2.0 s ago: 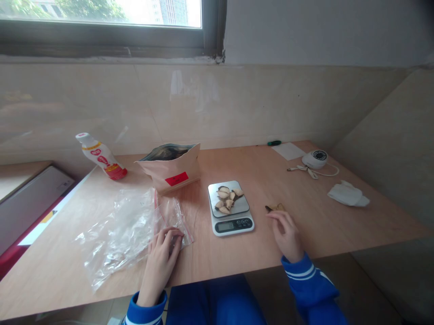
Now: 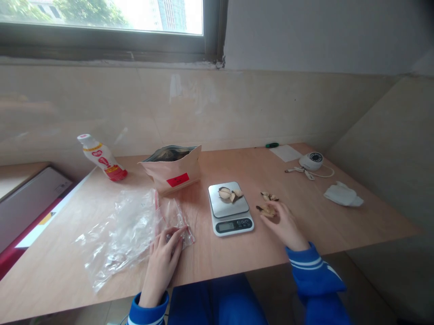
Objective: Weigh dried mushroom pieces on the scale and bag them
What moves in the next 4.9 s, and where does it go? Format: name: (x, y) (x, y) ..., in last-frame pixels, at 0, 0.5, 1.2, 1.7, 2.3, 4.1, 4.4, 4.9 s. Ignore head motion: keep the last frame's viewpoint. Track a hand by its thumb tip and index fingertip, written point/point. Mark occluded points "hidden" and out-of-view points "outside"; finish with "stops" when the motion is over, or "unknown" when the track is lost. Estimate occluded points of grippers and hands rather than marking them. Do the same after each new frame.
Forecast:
brown paper pouch with red label: (174, 169) (174, 169) (174, 169) (174, 169) (174, 169) (181, 189) (184, 189) (190, 187)
clear zip bag with red seal: (176, 221) (176, 221) (176, 221) (175, 225) (178, 230) stops
brown dried mushroom piece: (267, 211) (221, 208) stops
left hand: (179, 239)/(186, 228) (179, 240)/(186, 229) (179, 240)/(185, 228) (185, 234)/(186, 231) (148, 187)/(139, 178) (166, 201)/(165, 195) (171, 200)/(170, 194) (169, 189)/(168, 182)
right hand: (260, 214)/(263, 204) (227, 211)/(225, 210) (261, 213)/(257, 214) (260, 213)/(256, 214) (258, 202)/(251, 202) (186, 202)/(179, 205) (201, 201)/(196, 204) (190, 207)/(193, 199)

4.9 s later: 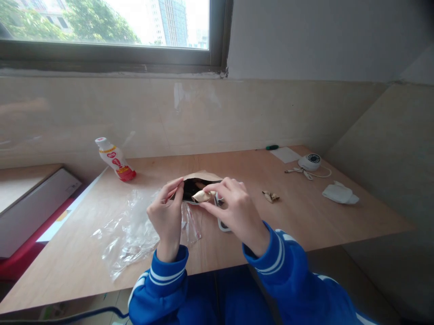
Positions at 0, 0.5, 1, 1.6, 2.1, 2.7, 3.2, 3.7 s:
brown paper pouch with red label: (198, 184) (189, 173) (190, 173) (189, 174) (189, 177) (186, 165) (188, 169) (188, 169)
clear zip bag with red seal: (189, 227) (189, 227) (189, 227) (189, 227) (189, 227) (189, 227) (189, 227) (187, 219)
wedge-shaped dried mushroom piece: (240, 193) (240, 193) (239, 190) (257, 189) (259, 196) stops
pale dried mushroom piece: (201, 196) (254, 202) (241, 198) stops
left hand: (182, 185)/(181, 179) (164, 156)/(170, 161) (164, 159)/(171, 165) (163, 174)/(157, 164) (161, 181)/(162, 175) (180, 170)/(164, 163) (190, 191)/(174, 175) (195, 219)/(196, 219)
right hand: (202, 199)/(204, 193) (252, 196)/(254, 200) (236, 187)/(239, 186) (255, 185)/(257, 186) (263, 192)/(262, 192) (266, 200)/(261, 201) (256, 214)/(253, 210) (240, 224)/(235, 225)

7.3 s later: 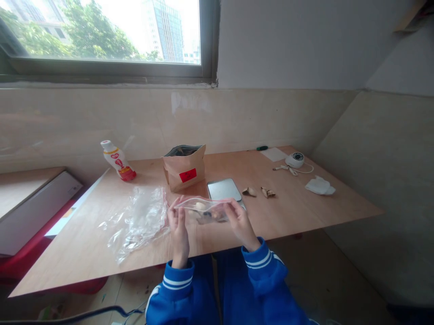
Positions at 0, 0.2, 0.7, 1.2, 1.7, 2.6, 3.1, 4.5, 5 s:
clear zip bag with red seal: (205, 213) (205, 219) (208, 223) (214, 221) (208, 218) (209, 217) (206, 213) (202, 221) (202, 221)
left hand: (182, 207)/(180, 203) (181, 207)/(186, 210) (180, 213)/(186, 216) (190, 210)/(189, 215) (185, 211)/(186, 212) (184, 210)/(182, 209) (199, 207)/(197, 205) (192, 210)/(191, 210) (192, 211)/(191, 209)
right hand: (224, 202)/(217, 205) (225, 204)/(219, 206) (232, 202)/(229, 204) (238, 202)/(237, 204) (231, 202)/(228, 205) (230, 203)/(230, 205) (206, 204)/(202, 200) (196, 209)/(196, 209) (196, 207)/(198, 209)

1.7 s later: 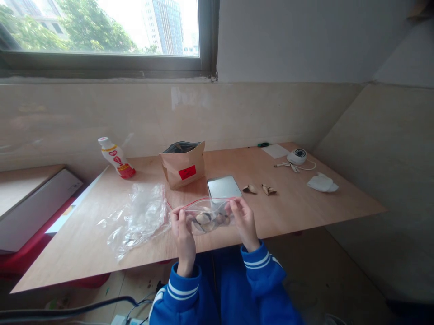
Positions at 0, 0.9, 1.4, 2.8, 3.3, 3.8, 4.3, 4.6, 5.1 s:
clear zip bag with red seal: (207, 216) (208, 215) (204, 211) (200, 220) stops
left hand: (183, 209)/(185, 210) (182, 208)/(180, 207) (197, 205)/(196, 203) (190, 209)/(189, 208) (190, 209)/(189, 207) (192, 213)/(190, 211) (188, 213)/(186, 212) (188, 211)/(187, 210) (192, 213)/(192, 210)
right hand: (231, 199)/(228, 203) (229, 200)/(229, 203) (204, 202)/(200, 198) (194, 207)/(194, 207) (194, 205)/(196, 207) (206, 202)/(204, 211) (208, 203)/(206, 212) (203, 208)/(203, 207) (204, 204)/(205, 210)

